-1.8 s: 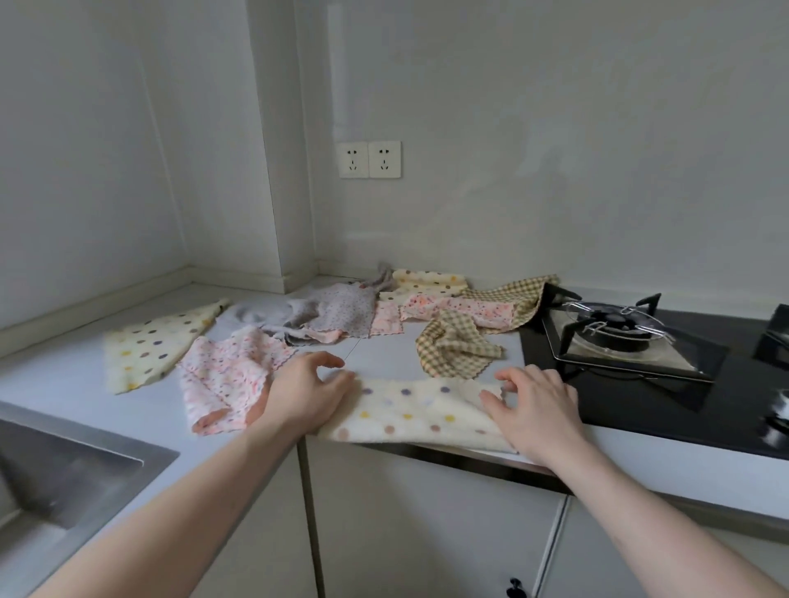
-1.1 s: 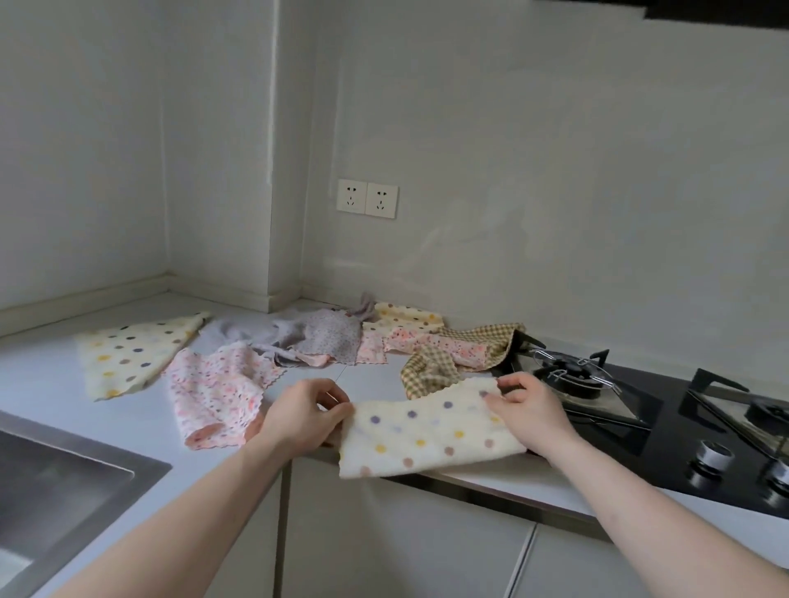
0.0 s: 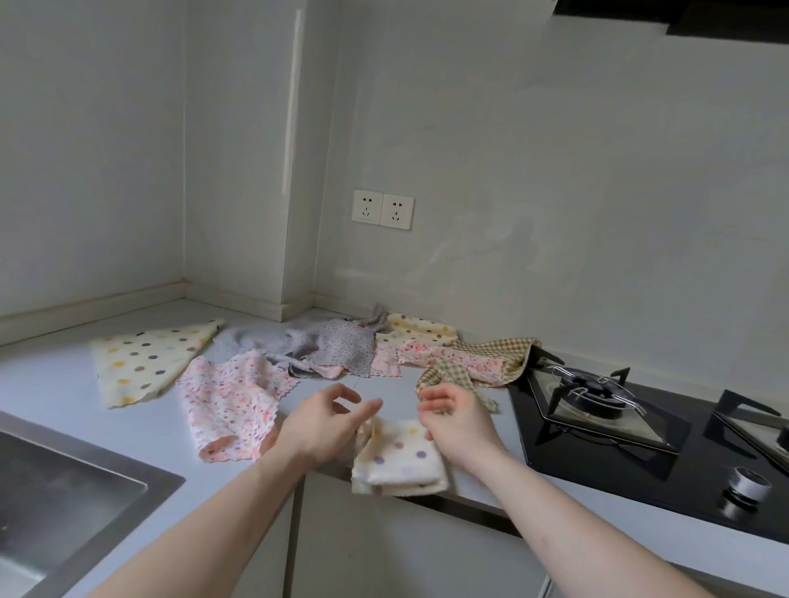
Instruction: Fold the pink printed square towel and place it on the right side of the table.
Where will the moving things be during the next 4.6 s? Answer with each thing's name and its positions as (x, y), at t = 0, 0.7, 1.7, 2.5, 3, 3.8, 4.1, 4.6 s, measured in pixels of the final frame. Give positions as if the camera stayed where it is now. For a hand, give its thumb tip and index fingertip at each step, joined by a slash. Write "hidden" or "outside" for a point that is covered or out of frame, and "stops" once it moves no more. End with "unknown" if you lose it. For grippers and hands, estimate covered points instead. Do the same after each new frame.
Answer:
yellow polka dot towel: (399, 459) (393, 449) (402, 431) (396, 432) (402, 434) (439, 400) (630, 264) outside
left hand: (380, 396)/(361, 402) (372, 419)/(378, 393) (374, 424)/(378, 424) (384, 427)/(364, 427) (385, 425)/(365, 428) (406, 409)/(394, 413) (566, 289)/(543, 301) outside
right hand: (424, 412)/(419, 398) (418, 446)/(417, 418) (433, 434)/(428, 428) (417, 439)/(432, 445) (421, 437)/(435, 434) (449, 440)/(453, 427) (648, 357)/(647, 362) outside

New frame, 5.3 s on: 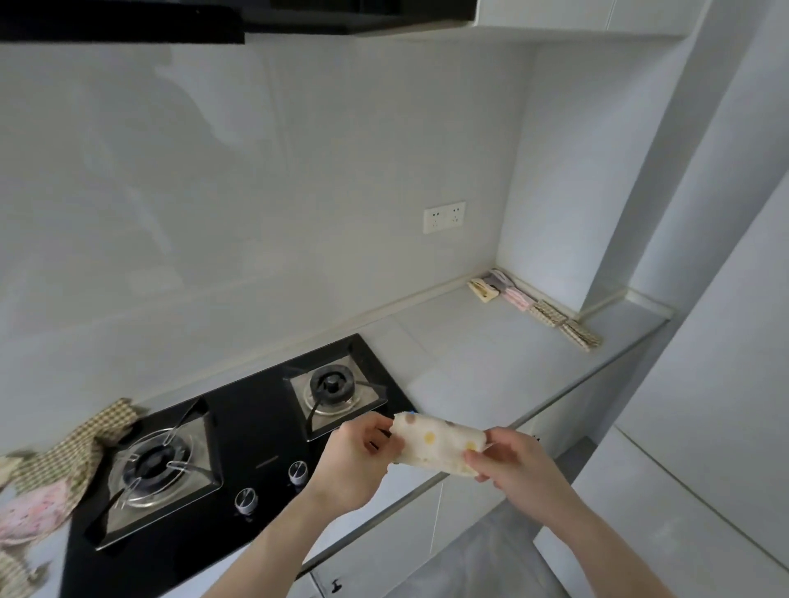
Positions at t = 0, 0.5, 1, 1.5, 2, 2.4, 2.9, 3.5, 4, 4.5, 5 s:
yellow polka dot towel: (438, 445) (464, 339) (499, 305) (516, 302) (516, 300) (509, 293) (511, 296) hidden hidden hidden hidden
left hand: (398, 439)/(400, 437) (435, 341)/(427, 350) (435, 318)/(432, 317) (459, 306)/(457, 305) (459, 305)/(456, 303) (456, 306)/(454, 305) (450, 322)/(445, 320) (359, 434)/(348, 430) outside outside outside
right hand: (466, 458)/(469, 459) (481, 361)/(486, 364) (508, 329)/(508, 332) (522, 324)/(522, 325) (519, 322)/(521, 325) (515, 313)/(517, 314) (495, 328)/(504, 325) (369, 391)/(355, 381) (258, 544)/(230, 532) outside outside

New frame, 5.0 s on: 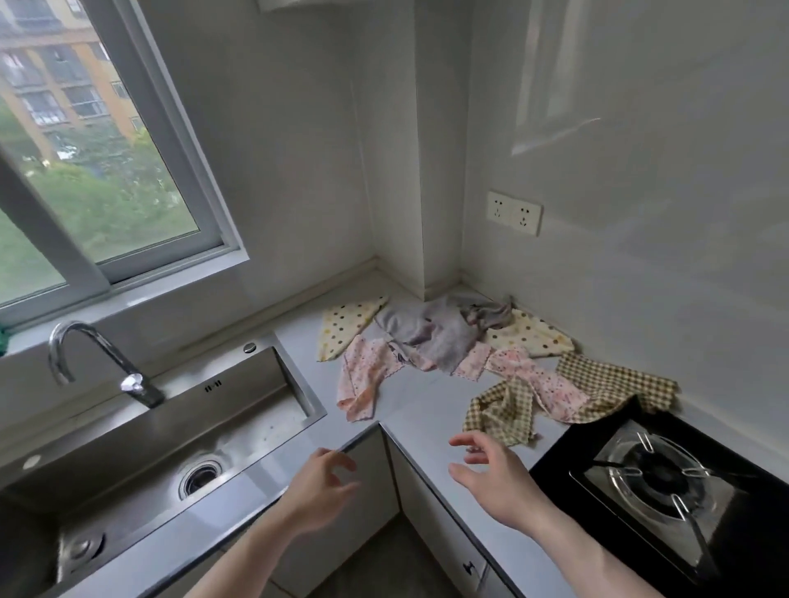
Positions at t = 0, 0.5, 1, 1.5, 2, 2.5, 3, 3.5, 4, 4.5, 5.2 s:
pink printed towel: (365, 375) (365, 375) (365, 365) (342, 417) (351, 413) (379, 408) (396, 409) (413, 407) (414, 419) (415, 427) (420, 426)
left hand: (359, 485)/(358, 475) (339, 416)/(346, 404) (331, 381)/(346, 369) (334, 360)/(334, 358) (344, 352)/(335, 346) (356, 344)/(355, 346) (364, 346)/(366, 349) (380, 351)/(385, 350) (367, 391)/(376, 396) (370, 399)/(387, 396) (376, 418)/(405, 413)
right hand: (450, 463)/(448, 446) (409, 414)/(411, 402) (376, 415)/(383, 402) (301, 398)/(340, 385) (316, 391)/(341, 390) (398, 404)/(395, 409) (429, 390)/(421, 400) (450, 386)/(450, 381) (440, 431)/(432, 425) (430, 427)/(453, 428) (436, 405)/(435, 408)

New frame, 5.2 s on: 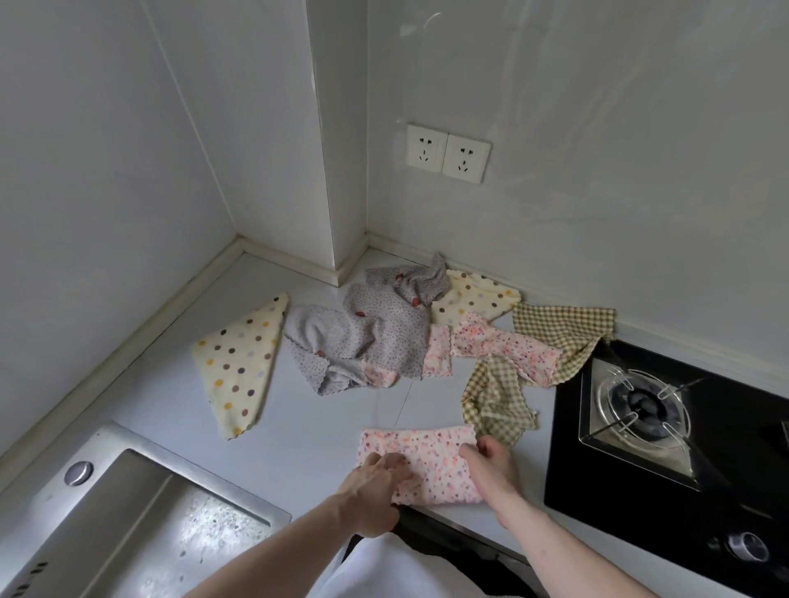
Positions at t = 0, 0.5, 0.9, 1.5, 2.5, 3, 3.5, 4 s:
pink printed towel: (423, 465) (398, 463) (398, 466) (416, 469) (415, 472) (442, 468) (717, 553) outside
left hand: (386, 503)/(412, 467) (373, 483)/(391, 468) (378, 459)/(383, 434) (397, 444)/(408, 441) (388, 471)/(391, 465) (404, 460)/(405, 454) (565, 472)/(550, 470) outside
right hand: (462, 451)/(469, 460) (410, 451)/(416, 451) (426, 466)/(417, 456) (434, 469)/(445, 436) (435, 494)/(422, 475) (445, 491)/(446, 485) (582, 513)/(583, 522) outside

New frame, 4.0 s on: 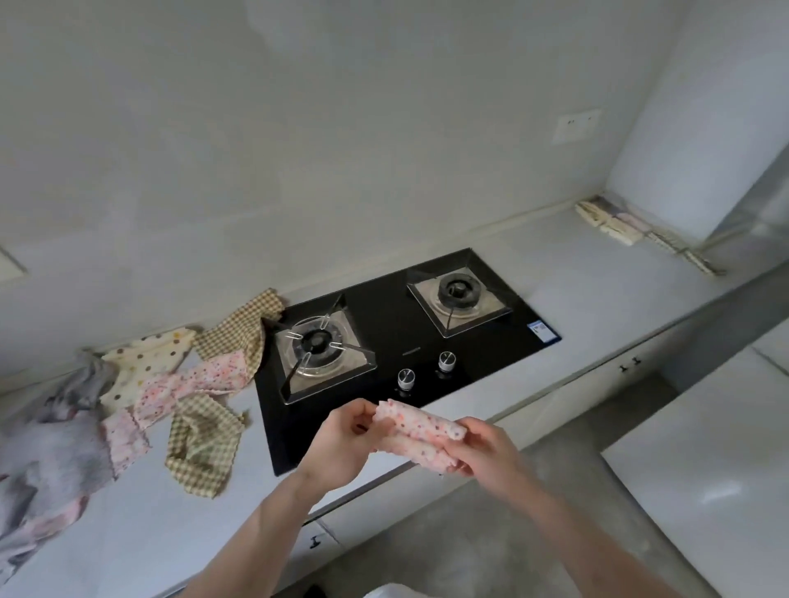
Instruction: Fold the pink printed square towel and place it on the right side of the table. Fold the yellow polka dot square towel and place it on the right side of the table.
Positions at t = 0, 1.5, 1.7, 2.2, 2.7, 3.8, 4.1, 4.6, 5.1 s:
pink printed towel: (419, 436) (636, 213) (656, 210) (685, 225) (677, 227) (705, 206) hidden hidden hidden
left hand: (390, 420)/(384, 428) (575, 243)/(572, 241) (582, 236)/(579, 234) (608, 230)/(605, 227) (608, 226)/(606, 224) (554, 302)/(545, 298) (521, 389)/(509, 379) (420, 538)/(406, 525) outside
right hand: (440, 446)/(440, 448) (622, 257)/(624, 261) (642, 249)/(640, 250) (672, 255)/(671, 259) (667, 253)/(678, 262) (560, 285)/(543, 273) (526, 336)/(505, 317) (419, 443)/(391, 431) (164, 561)/(124, 557)

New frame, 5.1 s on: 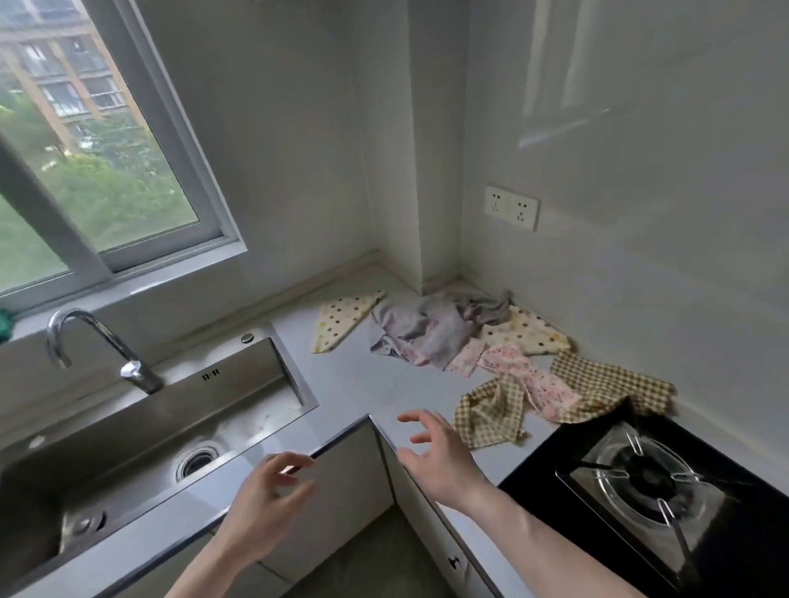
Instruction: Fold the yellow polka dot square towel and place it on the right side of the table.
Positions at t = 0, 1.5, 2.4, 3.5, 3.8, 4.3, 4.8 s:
yellow polka dot towel: (341, 318) (335, 311) (328, 363) (333, 361) (353, 375) (370, 370) (380, 396)
left hand: (312, 484)/(315, 469) (308, 356)/(320, 348) (336, 299)/(337, 300) (344, 318)/(349, 312) (342, 312)/(343, 307) (330, 324)/(331, 327) (359, 328)/(362, 331)
right hand: (400, 444)/(396, 417) (370, 372)/(375, 363) (323, 335)/(346, 327) (351, 350)/(351, 357) (385, 374)/(384, 373) (401, 386)/(395, 384) (424, 381)/(425, 382)

